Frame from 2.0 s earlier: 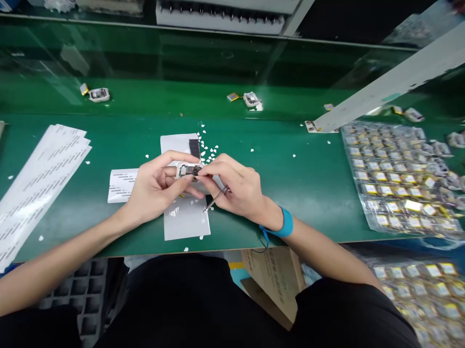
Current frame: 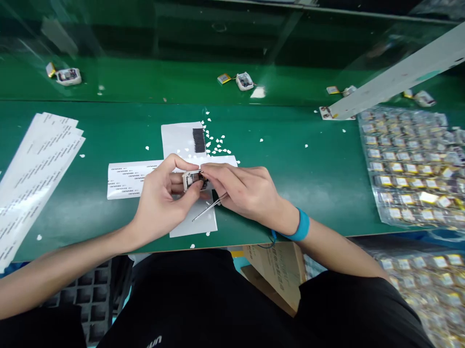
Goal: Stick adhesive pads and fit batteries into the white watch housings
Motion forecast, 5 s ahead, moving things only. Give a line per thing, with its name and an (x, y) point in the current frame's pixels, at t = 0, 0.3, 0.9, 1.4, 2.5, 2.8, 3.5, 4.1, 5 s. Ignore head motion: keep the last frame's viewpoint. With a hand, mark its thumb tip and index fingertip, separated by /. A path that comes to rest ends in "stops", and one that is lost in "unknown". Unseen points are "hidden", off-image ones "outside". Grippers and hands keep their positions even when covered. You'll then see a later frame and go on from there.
white watch housing with yellow battery: (194, 181) (192, 184) (159, 149) hidden (195, 168) (194, 169) (193, 168) (186, 157) (192, 164)
metal tweezers: (209, 207) (223, 213) (244, 153) (220, 161) (242, 148) (242, 149) (241, 150) (238, 133) (235, 131)
left hand: (212, 183)/(196, 174) (205, 179)/(188, 180) (175, 142)/(172, 146) unknown
right hand: (212, 174)/(201, 173) (210, 177)/(199, 175) (235, 130)/(207, 169) (201, 152)/(199, 178) (221, 143)/(212, 160) (219, 146)/(207, 165) (216, 150)/(204, 170) (218, 129)/(214, 145) (216, 130)/(212, 145)

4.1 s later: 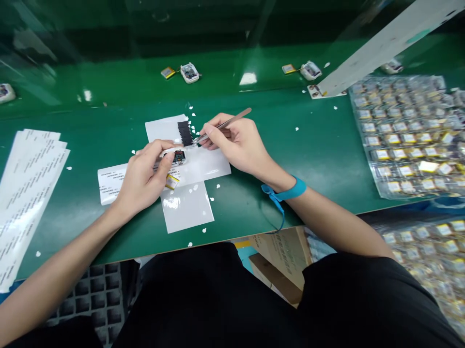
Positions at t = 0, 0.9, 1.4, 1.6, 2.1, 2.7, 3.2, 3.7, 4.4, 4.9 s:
white watch housing with yellow battery: (174, 157) (183, 163) (186, 171) (181, 163) (182, 164) (182, 166) (132, 127) (138, 130) (162, 158) (165, 162)
metal tweezers: (222, 126) (220, 124) (240, 116) (225, 126) (217, 125) (218, 122) (253, 141) (249, 166) (218, 191) (222, 189)
left hand: (175, 151)/(180, 151) (179, 160)/(188, 156) (178, 169)/(187, 169) (176, 162)/(183, 161) (181, 161)/(186, 161) (180, 161)/(187, 159) (139, 127)/(136, 130) (140, 133)/(140, 134) (169, 158)/(158, 167) (174, 162)/(162, 169)
right hand: (200, 124)/(202, 141) (200, 126)/(200, 142) (215, 117)/(204, 134) (202, 131)/(200, 147) (197, 131)/(197, 146) (202, 127)/(197, 139) (216, 143)/(198, 145) (213, 164)/(197, 159) (190, 191)/(182, 188) (192, 191)/(184, 187)

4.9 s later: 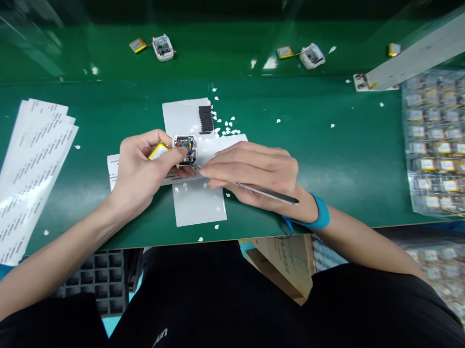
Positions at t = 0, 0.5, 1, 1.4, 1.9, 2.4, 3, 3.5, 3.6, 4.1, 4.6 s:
white watch housing with yellow battery: (185, 150) (187, 141) (151, 98) (132, 84) (77, 41) stops
white watch housing with yellow battery: (163, 47) (163, 47) (163, 47) (163, 47) (196, 133) (202, 156) (203, 156) (196, 154) (195, 152) (195, 158) (202, 168)
metal tweezers: (246, 186) (252, 180) (230, 186) (212, 187) (225, 172) (239, 155) (230, 160) (236, 167) (237, 167) (229, 166) (224, 184)
left hand: (191, 150)/(177, 157) (197, 140)/(191, 126) (164, 98)/(143, 84) (144, 37)/(126, 37) (214, 116)/(192, 94) (222, 167)/(209, 142) (207, 148)/(211, 137) (209, 150)/(202, 139) (210, 150)/(202, 139) (208, 154)/(201, 147) (213, 164)/(209, 159)
right hand: (210, 185)/(202, 180) (211, 177)/(202, 171) (202, 185)/(201, 172) (191, 186)/(190, 175) (232, 150)/(201, 130) (212, 156)/(214, 150) (218, 153)/(208, 152) (219, 153)/(206, 147) (218, 153)/(207, 146) (212, 155)/(212, 149) (220, 161)/(205, 157)

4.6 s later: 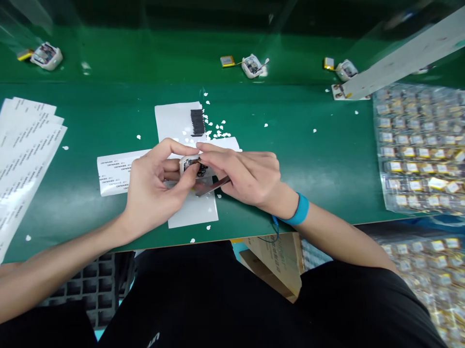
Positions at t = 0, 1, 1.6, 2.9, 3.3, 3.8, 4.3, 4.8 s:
white watch housing with yellow battery: (193, 169) (144, 161) (150, 188) (170, 217) (190, 188) (193, 171) (201, 171) (206, 176)
metal tweezers: (215, 186) hidden (228, 127) (215, 161) (237, 127) (232, 136) (289, 112) (250, 126)
long white printed adhesive backing strip: (170, 166) (170, 166) (176, 163) (187, 165) (190, 161) stops
left hand: (204, 166)/(200, 161) (154, 163)/(148, 157) (155, 188)/(162, 180) (167, 214)/(185, 205) (190, 184)/(198, 181) (199, 167)/(193, 169) (209, 174)/(215, 163) (217, 191)/(217, 164)

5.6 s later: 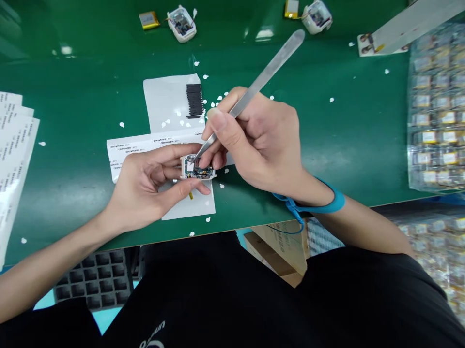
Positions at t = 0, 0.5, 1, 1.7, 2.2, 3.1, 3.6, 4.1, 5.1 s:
white watch housing with yellow battery: (198, 167) (194, 172) (179, 125) (180, 134) (178, 133) (185, 141) (185, 140) (177, 137) (159, 130)
metal tweezers: (249, 95) (243, 105) (233, 87) (229, 92) (242, 71) (239, 76) (232, 92) (290, 47) (228, 194)
left hand: (214, 183)/(213, 154) (199, 170)/(209, 160) (179, 122)/(184, 118) (179, 133)/(194, 125) (175, 132)/(188, 129) (181, 139)/(188, 136) (183, 137)/(188, 137) unknown
right hand: (202, 120)/(209, 140) (202, 129)/(202, 146) (210, 92)/(212, 117) (208, 101)/(211, 122) (220, 68)/(213, 99) (220, 58)/(218, 99) (213, 98)/(215, 123) (261, 53)/(222, 98) (194, 191)/(190, 179)

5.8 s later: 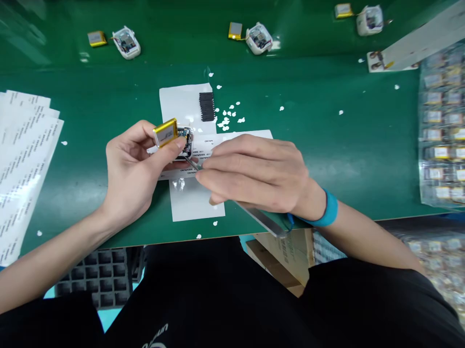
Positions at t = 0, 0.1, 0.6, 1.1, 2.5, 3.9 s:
white watch housing with yellow battery: (181, 143) (182, 141) (180, 138) hidden (4, 32) (4, 32)
white watch housing with yellow battery: (126, 43) (126, 43) (126, 43) (126, 43) (188, 157) (191, 162)
metal tweezers: (236, 198) (237, 197) (255, 188) (236, 165) (221, 175) (235, 136)
left hand: (194, 143)/(171, 147) (194, 142)/(178, 136) (195, 136)/(183, 123) unknown
right hand: (204, 198)/(198, 180) (204, 195)/(198, 180) (218, 183)/(202, 177) (211, 157)/(206, 155) (206, 155)/(201, 151) (230, 131)/(206, 114)

